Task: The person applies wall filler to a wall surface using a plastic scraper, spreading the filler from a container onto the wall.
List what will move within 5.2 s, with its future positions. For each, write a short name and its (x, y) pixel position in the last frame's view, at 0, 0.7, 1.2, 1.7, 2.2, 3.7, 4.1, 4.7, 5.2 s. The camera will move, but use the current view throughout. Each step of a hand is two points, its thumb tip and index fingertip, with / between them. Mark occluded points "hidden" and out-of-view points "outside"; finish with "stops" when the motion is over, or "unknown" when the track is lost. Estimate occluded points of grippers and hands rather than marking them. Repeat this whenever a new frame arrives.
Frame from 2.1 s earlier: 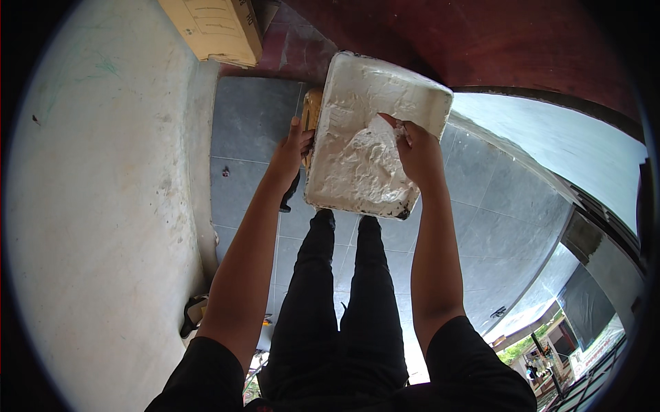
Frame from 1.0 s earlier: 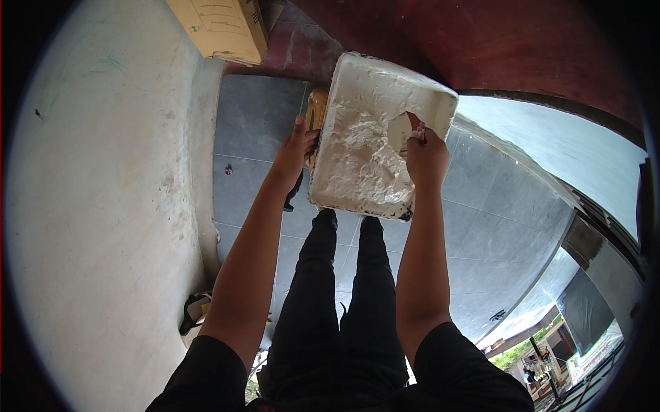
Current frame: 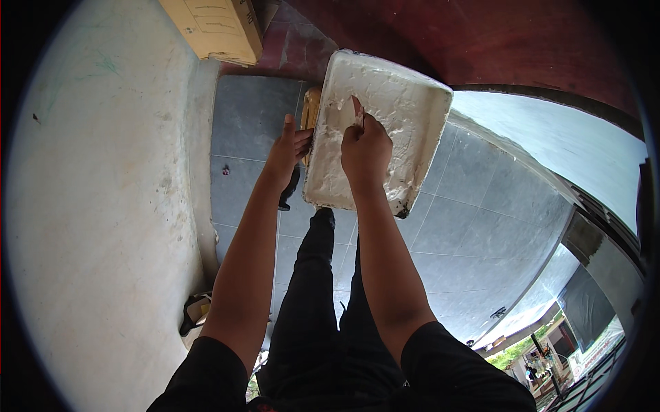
red plastic scraper: (358, 113) (357, 129) (343, 126) (342, 113) (367, 83) (371, 119) (384, 118) (383, 112) (369, 112)
right hand: (354, 129)/(355, 120) (361, 146)/(361, 134) (351, 143)/(349, 134) (356, 123)/(353, 115) (378, 93)/(371, 85) (374, 126)/(375, 125) (390, 123)/(386, 123) (386, 118)/(383, 118) (371, 116)/(370, 117)

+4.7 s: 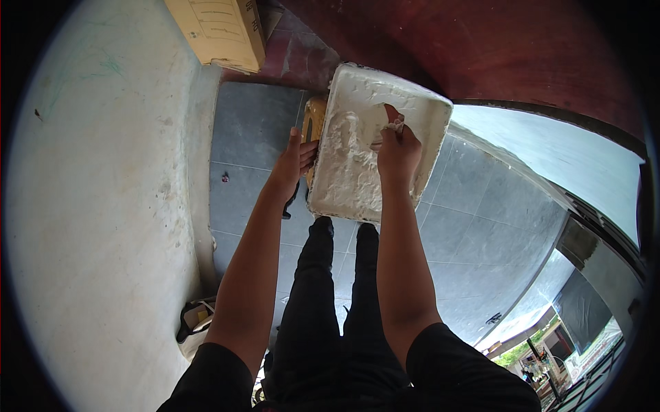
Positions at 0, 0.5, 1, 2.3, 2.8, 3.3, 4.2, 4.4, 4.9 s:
red plastic scraper: (386, 124) (372, 124) (360, 134) (406, 147) (524, 205) hidden hidden hidden hidden
right hand: (388, 130)/(385, 130) (374, 128)/(372, 129) (362, 135)/(359, 136) (418, 152)/(407, 132) (533, 225)/(532, 175) unknown

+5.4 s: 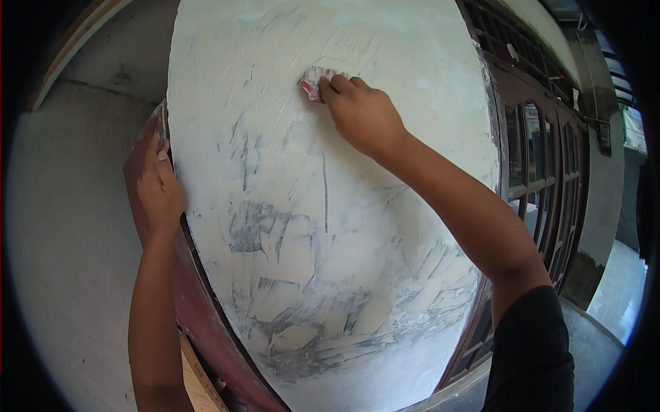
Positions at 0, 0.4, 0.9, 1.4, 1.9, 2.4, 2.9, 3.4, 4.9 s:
red plastic scraper: (322, 82) (353, 16) (376, 26) (367, 16) (373, 26) (369, 35) (349, 51) (358, 57) (301, 187)
left hand: (161, 152)/(156, 133) (192, 109)/(183, 89) (236, 89)/(227, 70) (235, 85)/(226, 63) (239, 90)/(233, 69) (239, 91)/(233, 69) (233, 94)/(228, 72) (227, 91)/(223, 70) (229, 89)/(227, 69)
right hand: (340, 101)/(328, 87) (378, 31)/(367, 21) (391, 43)/(379, 32) (387, 38)/(375, 25) (395, 44)/(386, 35) (393, 54)/(379, 40) (373, 70)/(369, 61) (381, 72)/(371, 61) (325, 194)/(310, 172)

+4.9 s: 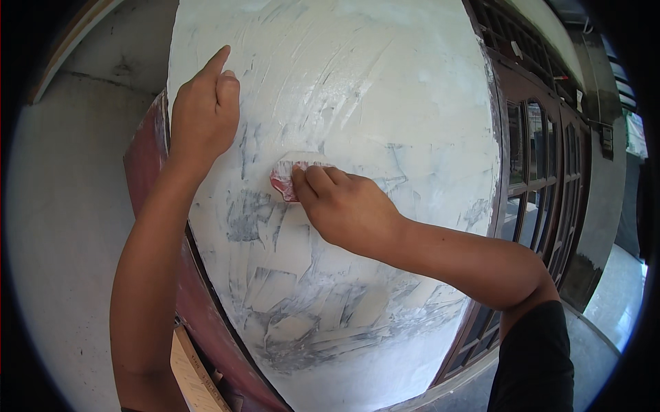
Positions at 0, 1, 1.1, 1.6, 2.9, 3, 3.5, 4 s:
red plastic scraper: (298, 176) (307, 180) (301, 186) (305, 134) (331, 76) (383, 26) (335, 167) (325, 213)
left hand: (226, 76)/(224, 56) (218, 78)/(218, 55) (216, 78)/(215, 56) (218, 80)/(218, 57) (203, 73)/(206, 49) (202, 79)/(205, 53) (234, 70)/(234, 46) (244, 87)/(246, 60)
right hand: (322, 184)/(308, 161) (331, 177)/(316, 154) (319, 204)/(302, 181) (328, 157)/(317, 137) (363, 94)/(355, 88) (404, 45)/(397, 32) (360, 184)/(351, 169) (335, 239)/(327, 212)

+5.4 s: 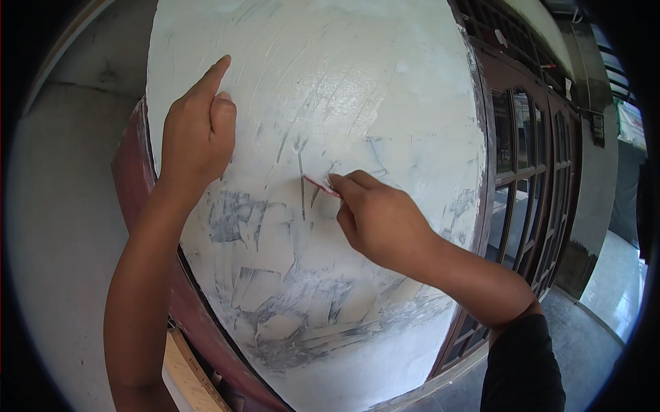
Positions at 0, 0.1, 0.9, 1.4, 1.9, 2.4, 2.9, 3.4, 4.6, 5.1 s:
red plastic scraper: (324, 186) (358, 128) (388, 164) (354, 350) (323, 408) outside outside outside outside outside
left hand: (220, 100)/(224, 68) (221, 102)/(223, 71) (250, 107)/(256, 73) (280, 371)/(296, 362) outside/(265, 410) outside outside outside outside outside
right hand: (347, 208)/(341, 192) (378, 128)/(379, 135) (411, 181)/(400, 168) (368, 349)/(357, 345) (335, 406)/(327, 404) outside outside outside outside outside

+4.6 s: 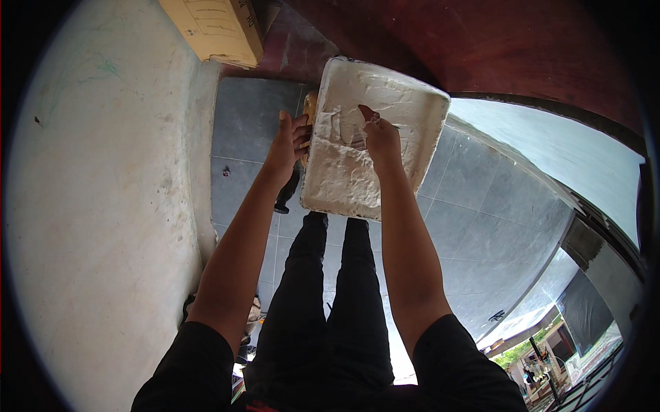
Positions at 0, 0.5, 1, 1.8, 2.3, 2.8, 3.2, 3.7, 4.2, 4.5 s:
red plastic scraper: (358, 127) (370, 133) (376, 140) (401, 150) (487, 198) (619, 241) hidden hidden hidden hidden
left hand: (281, 110)/(306, 117) (278, 111)/(305, 118) (273, 112)/(303, 117) (241, 136)/(280, 127) (215, 186)/(272, 146) (606, 259)/(582, 158) unknown
right hand: (368, 125)/(364, 129) (380, 132)/(376, 137) (388, 139)/(384, 141) (423, 155)/(405, 122) (510, 212)/(498, 155) (622, 253)/(630, 212) unknown

